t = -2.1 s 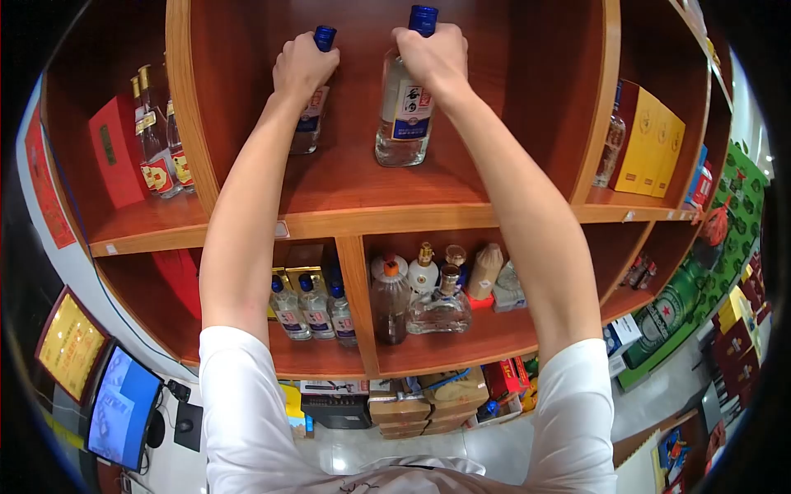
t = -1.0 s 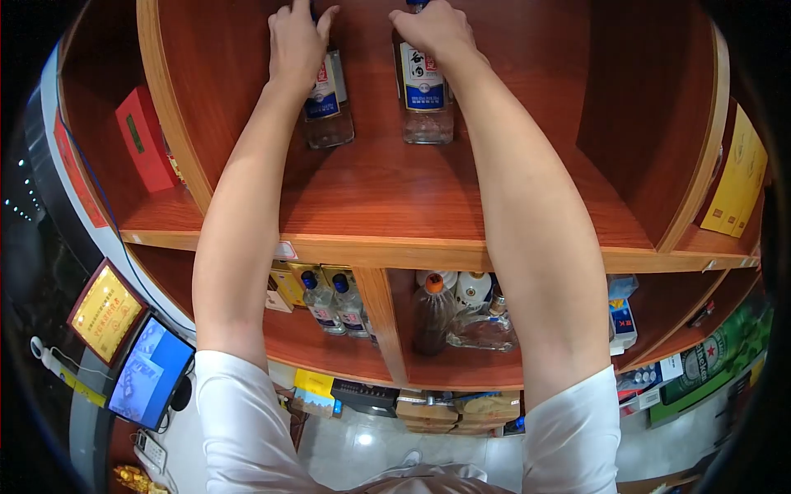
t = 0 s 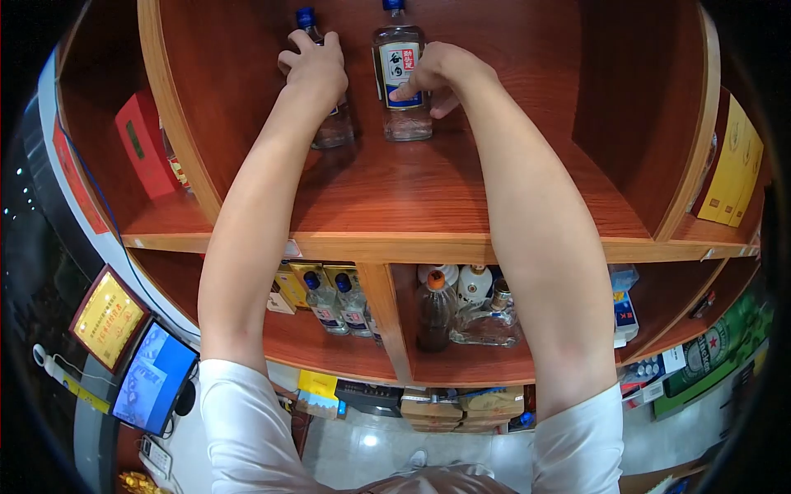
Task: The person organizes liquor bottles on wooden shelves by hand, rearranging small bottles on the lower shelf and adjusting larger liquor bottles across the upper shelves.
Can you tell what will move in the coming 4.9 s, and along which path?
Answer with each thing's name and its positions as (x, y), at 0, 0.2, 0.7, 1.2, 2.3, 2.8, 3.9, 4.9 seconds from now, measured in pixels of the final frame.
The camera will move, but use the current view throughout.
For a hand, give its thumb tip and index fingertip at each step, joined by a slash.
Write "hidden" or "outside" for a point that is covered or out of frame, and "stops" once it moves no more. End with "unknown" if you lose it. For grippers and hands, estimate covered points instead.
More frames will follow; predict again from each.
clear liquor bottle with blue cap: (402, 77) (392, 76) (372, 78) (368, 78) (366, 78) (366, 77) (371, 80) hidden
left hand: (333, 87)/(326, 46) (330, 82)/(325, 40) (331, 84)/(327, 38) (333, 82)/(327, 42) (332, 91)/(326, 42) (316, 156)/(323, 124) (276, 472)/(275, 471) (255, 441)/(259, 433)
right hand: (395, 98)/(418, 87) (383, 99)/(409, 88) (363, 100)/(395, 86) (358, 103)/(389, 88) (354, 107)/(382, 81) (357, 99)/(387, 76) (433, 479)/(438, 479) (293, 307)/(292, 282)

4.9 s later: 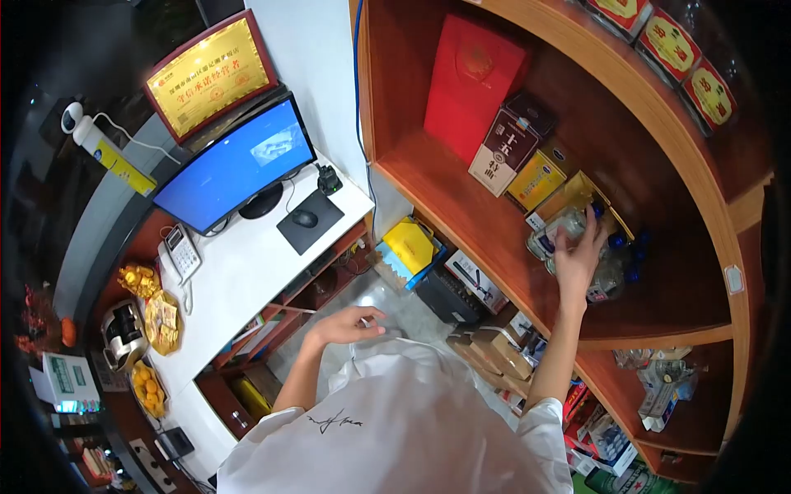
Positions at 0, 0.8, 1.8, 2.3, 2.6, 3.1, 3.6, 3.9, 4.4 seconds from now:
clear liquor bottle with blue cap: (562, 231) (555, 243) (476, 279) (379, 290) (362, 290) (356, 290) (356, 316) (386, 308) (463, 410)
clear liquor bottle with blue cap: (597, 257) (597, 257) (597, 257) (582, 254) (578, 256) (556, 263) (551, 303) (549, 401) (570, 474)
left hand: (384, 332)/(385, 317) (402, 306)/(410, 296) (459, 308)/(466, 265) (379, 322)/(382, 284) (366, 322)/(369, 283) (353, 324)/(359, 284) (326, 335)/(346, 309) (352, 336)/(373, 310) (449, 480)/(478, 430)
right hand: (568, 226)/(591, 205) (561, 232)/(564, 216) (549, 250)/(560, 225) (609, 223)/(623, 211) (589, 226)/(600, 224) (544, 235)/(548, 229) (580, 281)/(575, 276) (579, 399)/(579, 388) (598, 491)/(598, 480)

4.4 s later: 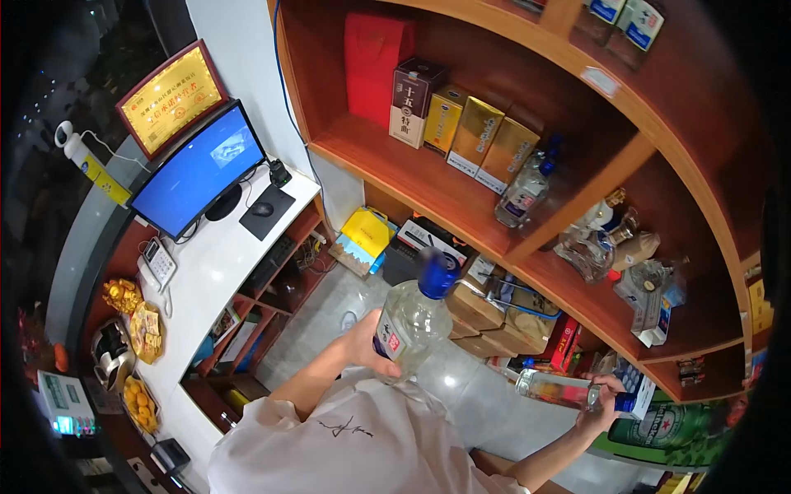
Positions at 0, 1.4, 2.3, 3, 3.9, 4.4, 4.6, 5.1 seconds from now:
clear liquor bottle with blue cap: (412, 321) (676, 23) (632, 5) (646, 12) (634, 8) (639, 3) (639, 1) (634, 11)
clear liquor bottle with blue cap: (566, 391) hidden (678, 62) (688, 65) (682, 60) (673, 55) stops
left hand: (397, 373)/(417, 317) (709, 57)/(677, 32) (661, 38)/(627, 15) (675, 49)/(639, 25) (665, 45)/(630, 23) (659, 48)/outside (662, 46)/(597, 1) (653, 38)/(623, 6)

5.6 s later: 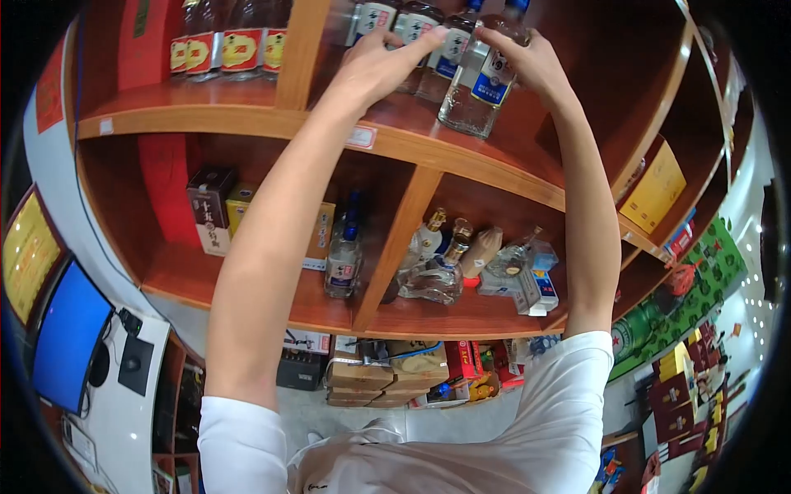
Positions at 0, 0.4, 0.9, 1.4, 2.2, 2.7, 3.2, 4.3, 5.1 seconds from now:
clear liquor bottle with blue cap: (484, 74) (503, 80) (489, 72) (483, 90) (487, 75) stops
clear liquor bottle with blue cap: (344, 263) (344, 263) (344, 263) (344, 263) (345, 259) (342, 262) (300, 284) (543, 34) (541, 83)
left hand: (443, 41)/(394, 47) (422, 70)/(401, 72) (425, 80)/(406, 79) (430, 77)/(418, 74) (355, 246)/(343, 230) (354, 250)/(349, 245) (303, 262)/(305, 263) outside (403, 185)/(397, 179)
right hand: (482, 34)/(502, 37) (496, 48)/(519, 58) (480, 43)/(511, 51) (482, 49)/(494, 49) (501, 33)/(537, 31) (520, 29)/(530, 29) (513, 12)/(512, 17) (505, 32)/outside (539, 69)/(539, 67)

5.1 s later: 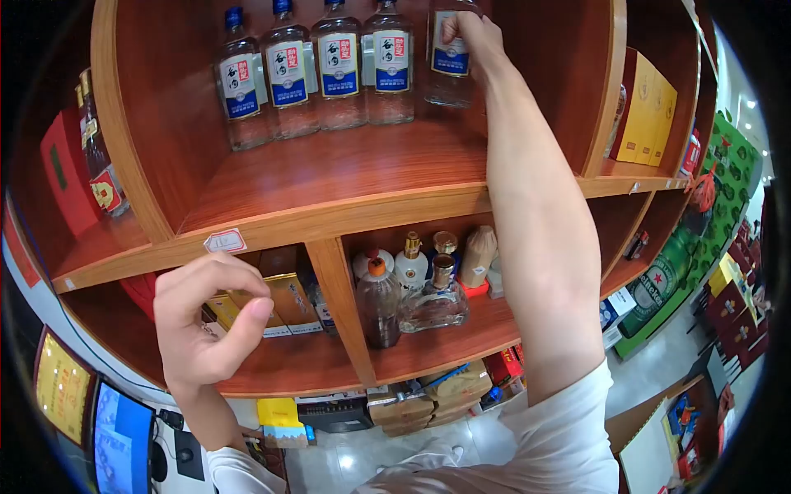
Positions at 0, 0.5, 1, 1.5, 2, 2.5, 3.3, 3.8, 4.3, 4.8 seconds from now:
clear liquor bottle with blue cap: (452, 47) (441, 62) (420, 72) (436, 63) (438, 62) (438, 63) (439, 52) stops
clear liquor bottle with blue cap: (314, 297) (314, 297) (314, 297) (314, 297) (321, 299) (314, 317) (263, 406) hidden (565, 44) (556, 65)
left hand: (262, 301)/(254, 296) (290, 299)/(288, 297) (300, 270)/(294, 253) (322, 281)/(314, 269) (330, 286)/(312, 267) (327, 304)/(316, 299) (247, 397)/(249, 394) unknown
right hand: (445, 31)/(445, 29) (443, 56)/(436, 53) (439, 72)/(436, 64) (451, 64)/(444, 60) (445, 59)/(449, 58) (438, 53)/(456, 50) outside unknown

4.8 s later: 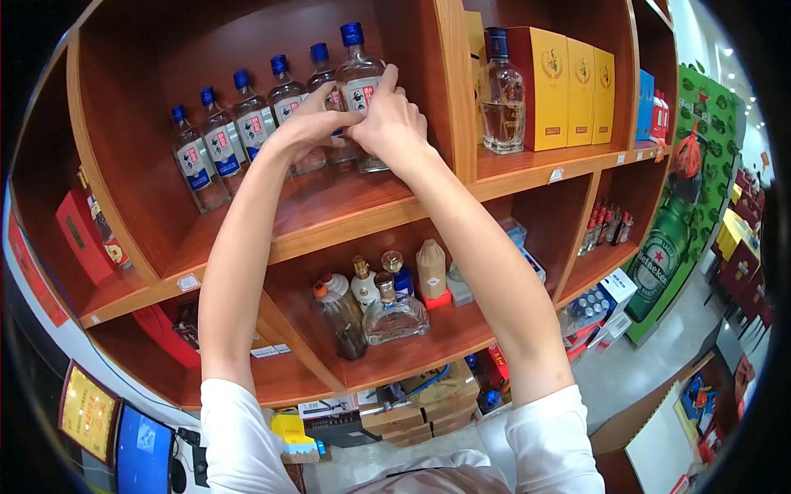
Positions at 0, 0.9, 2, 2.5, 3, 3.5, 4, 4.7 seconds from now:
clear liquor bottle with blue cap: (366, 103) (385, 96) hidden hidden (387, 134) (385, 122) stops
right hand: (355, 130)/(398, 68) (360, 170)/(375, 130) unknown

